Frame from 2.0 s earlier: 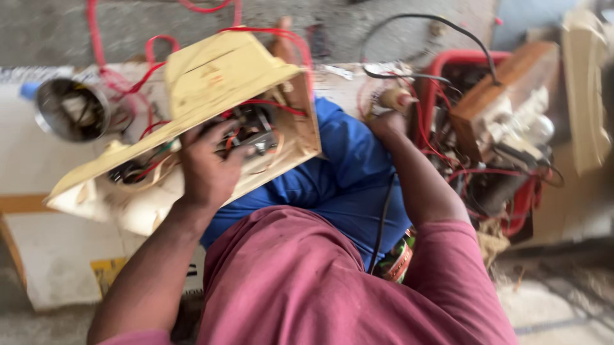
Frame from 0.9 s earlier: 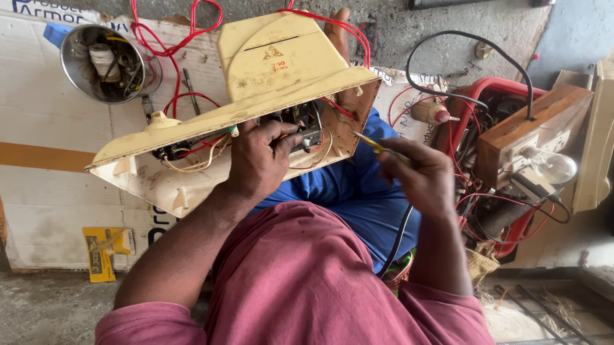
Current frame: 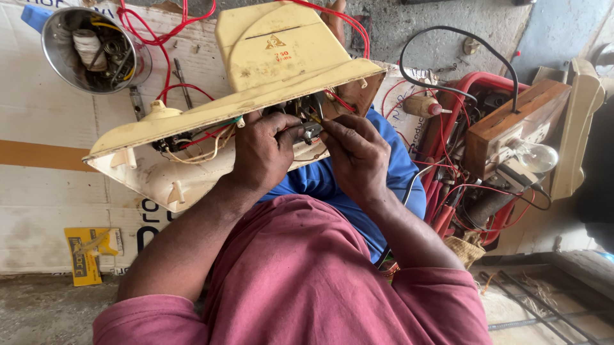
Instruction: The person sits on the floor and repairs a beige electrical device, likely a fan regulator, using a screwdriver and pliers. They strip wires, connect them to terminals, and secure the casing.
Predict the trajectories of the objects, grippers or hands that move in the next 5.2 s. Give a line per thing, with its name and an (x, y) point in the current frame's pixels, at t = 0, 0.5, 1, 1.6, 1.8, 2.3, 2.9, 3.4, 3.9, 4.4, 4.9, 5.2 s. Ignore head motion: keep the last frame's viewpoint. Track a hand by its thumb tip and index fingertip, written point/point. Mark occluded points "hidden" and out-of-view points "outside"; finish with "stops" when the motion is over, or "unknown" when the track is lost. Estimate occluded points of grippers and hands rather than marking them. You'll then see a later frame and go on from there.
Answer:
small yellow screwdriver: (318, 121) (321, 112) hidden hidden hidden hidden hidden hidden hidden hidden (318, 115) (339, 108)
right hand: (325, 134)/(327, 121) (325, 125)/(324, 113) (316, 143)/(309, 125) (316, 142)/(309, 123) (309, 146)/(303, 126) (312, 126)/(304, 118) (312, 143)/(308, 124) (314, 144)/(309, 126) (314, 118)/(309, 111) (317, 123)/(312, 114) (319, 141)/(314, 120) (312, 135)/(309, 118)

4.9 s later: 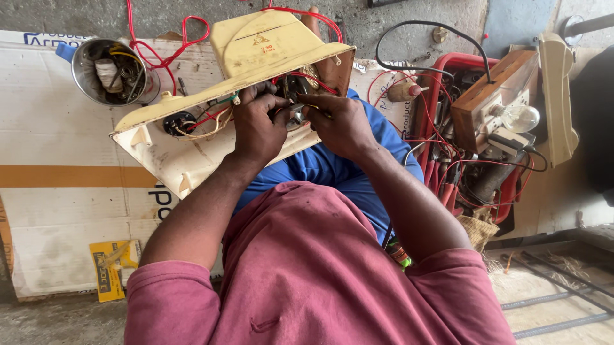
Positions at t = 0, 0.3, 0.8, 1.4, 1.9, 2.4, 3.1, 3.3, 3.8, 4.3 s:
small yellow screwdriver: (307, 104) (326, 98) (352, 90) (376, 82) (362, 85) stops
left hand: (290, 113)/(285, 106) (289, 113)/(285, 106) (291, 113)/(284, 105) (286, 112)/(274, 84) (285, 109)/(274, 78) (287, 108)/(272, 76) (289, 107)/(274, 69) (289, 108)/(275, 71) (291, 92)/(283, 68) (296, 96)/(282, 67)
right hand: (307, 114)/(301, 98) (301, 108)/(296, 95) (301, 104)/(294, 97) (382, 86)/(386, 76) (295, 86)/(291, 66) (289, 77)/(287, 69) (290, 76)/(287, 68) (290, 78)/(289, 70) (284, 76)/(286, 62) (280, 81)/(279, 65)

